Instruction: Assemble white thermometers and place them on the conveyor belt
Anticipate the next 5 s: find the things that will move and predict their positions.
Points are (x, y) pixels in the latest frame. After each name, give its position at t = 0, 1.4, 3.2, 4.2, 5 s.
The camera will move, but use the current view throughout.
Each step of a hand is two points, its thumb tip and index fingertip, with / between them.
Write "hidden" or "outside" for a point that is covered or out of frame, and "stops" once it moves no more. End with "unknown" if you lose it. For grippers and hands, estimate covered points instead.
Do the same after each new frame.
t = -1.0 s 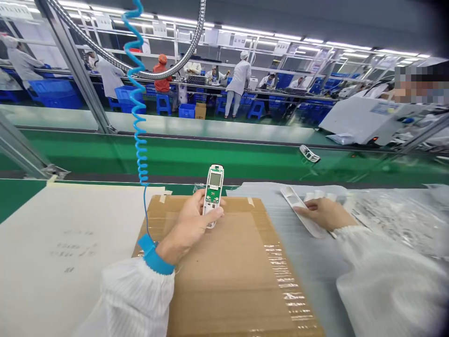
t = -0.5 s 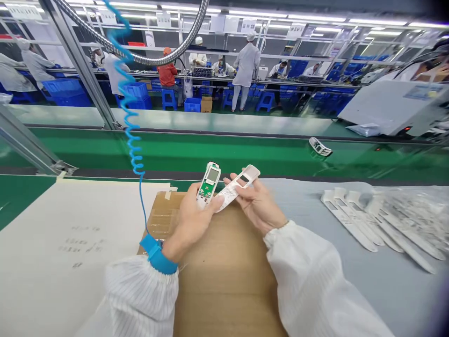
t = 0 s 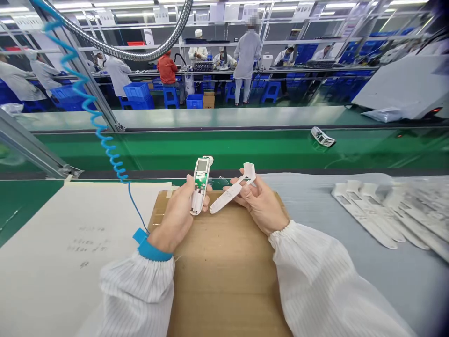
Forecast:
white thermometer body with green circuit board: (201, 184) (232, 193) (162, 149) (65, 154) (65, 154)
white thermometer front cover: (232, 190) (232, 195) (162, 148) (65, 154) (65, 154)
white thermometer body with green circuit board: (323, 137) (323, 137) (323, 137) (323, 137) (230, 140)
left hand: (198, 173)/(209, 187) (233, 204)/(224, 182) (165, 156)/(155, 151) (195, 202)/(207, 194) (204, 191)/(209, 187)
right hand: (241, 184)/(240, 171) (241, 177)/(226, 183) (234, 189)/(232, 178) (247, 174)/(251, 162) (250, 132)/(247, 130)

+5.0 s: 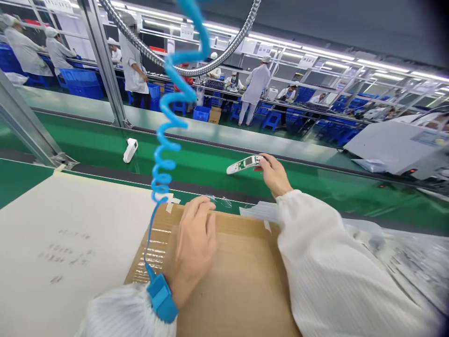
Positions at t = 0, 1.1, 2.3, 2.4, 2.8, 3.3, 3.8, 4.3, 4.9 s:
white thermometer body with green circuit board: (244, 165) (215, 222) (189, 208) (187, 206) (211, 219) (238, 227) (221, 228) (220, 231) (269, 241)
white thermometer front cover: hidden hidden hidden hidden hidden hidden (367, 269) (290, 221) (281, 257)
left hand: (212, 214)/(217, 209) (209, 214)/(216, 212) (196, 203)/(200, 202) (193, 201)/(197, 200) (200, 202)/(200, 203) (206, 206)/(203, 206) (218, 204)/(210, 200) (209, 197)/(210, 193) (223, 221)/(224, 207)
right hand: (261, 159)/(256, 155) (235, 214)/(234, 222) (225, 209)/(221, 218) (228, 207)/(225, 214) (240, 201)/(240, 201) unknown

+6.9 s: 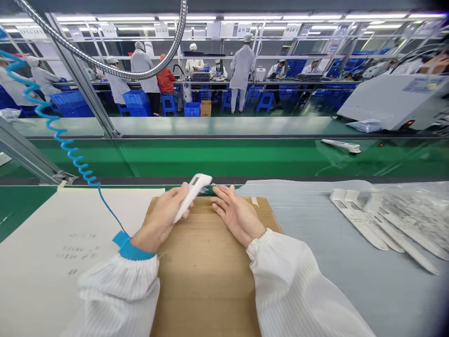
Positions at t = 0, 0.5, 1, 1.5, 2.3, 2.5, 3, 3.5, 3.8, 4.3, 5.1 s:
white thermometer body with green circuit board: (192, 196) (154, 156) (106, 163) stops
white thermometer front cover: (192, 195) (154, 155) (106, 164) stops
left hand: (191, 184)/(190, 195) (165, 162)/(161, 160) (192, 199)/(193, 194) (189, 198)/(189, 193) (188, 198)/(189, 193) (188, 198)/(189, 193) (188, 197)/(189, 193) (188, 198)/(189, 192) (186, 198)/(189, 196) (181, 201)/(189, 197) (186, 201)/(192, 194)
right hand: (229, 183)/(219, 186) (223, 189)/(224, 187) (217, 200)/(223, 187) (216, 198)/(221, 189) (215, 201)/(219, 192) stops

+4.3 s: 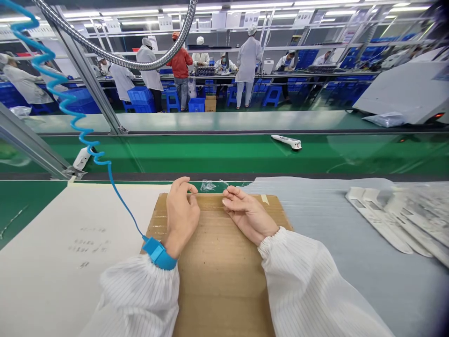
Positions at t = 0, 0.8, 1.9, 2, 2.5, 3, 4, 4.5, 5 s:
white thermometer body with green circuit board: (287, 141) (287, 141) (246, 143) (245, 143) (210, 189) (202, 191) (199, 194) (165, 174) (182, 189)
left hand: (189, 197)/(196, 194) (194, 198)/(200, 190) (210, 197)/(206, 190) (210, 194)/(204, 190) (215, 192)/(216, 193) (212, 194)/(213, 203) (208, 196)/(209, 209) (180, 175)/(190, 184) (211, 187)/(209, 186)

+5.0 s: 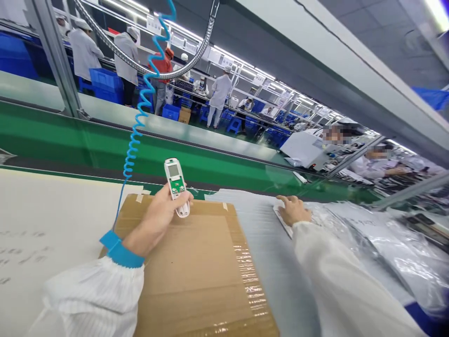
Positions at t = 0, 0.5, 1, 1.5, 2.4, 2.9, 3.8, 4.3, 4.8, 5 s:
white thermometer body with green circuit board: (177, 187) (178, 190) (198, 190) (222, 206) (213, 197) (176, 180) (148, 151) stops
white thermometer front cover: (283, 219) (261, 199) (200, 195) (223, 209) (213, 197) (176, 180) (148, 151) stops
left hand: (192, 190)/(188, 189) (199, 196)/(194, 199) (190, 199)/(193, 188) (216, 223)/(205, 217) (204, 210)/(200, 192) (166, 186)/(166, 177) (173, 194)/(173, 187) (170, 197)/(171, 192) stops
right hand: (277, 205)/(274, 201) (262, 185)/(265, 188) (203, 195)/(197, 192) (231, 185)/(217, 200) (210, 187)/(201, 193) (208, 191)/(206, 190) (202, 204)/(204, 194) stops

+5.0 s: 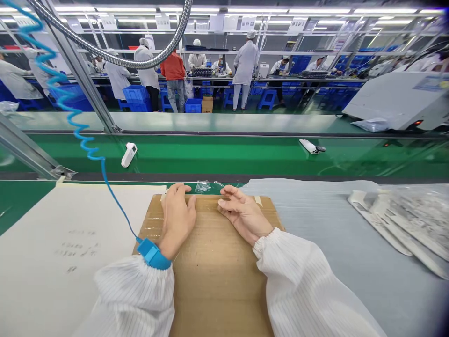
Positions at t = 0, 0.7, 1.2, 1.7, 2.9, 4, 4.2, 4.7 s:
left hand: (191, 196)/(192, 190) (191, 196)/(191, 190) (192, 196)/(193, 191) (206, 195)/(211, 195) (193, 203)/(208, 202) (189, 200)/(206, 197) (193, 199)/(206, 198) (194, 188)/(202, 184)
right hand: (221, 201)/(226, 189) (222, 200)/(227, 190) (228, 187)/(225, 190) (238, 180)/(227, 185) (237, 181)/(225, 186) (227, 191)/(226, 186) stops

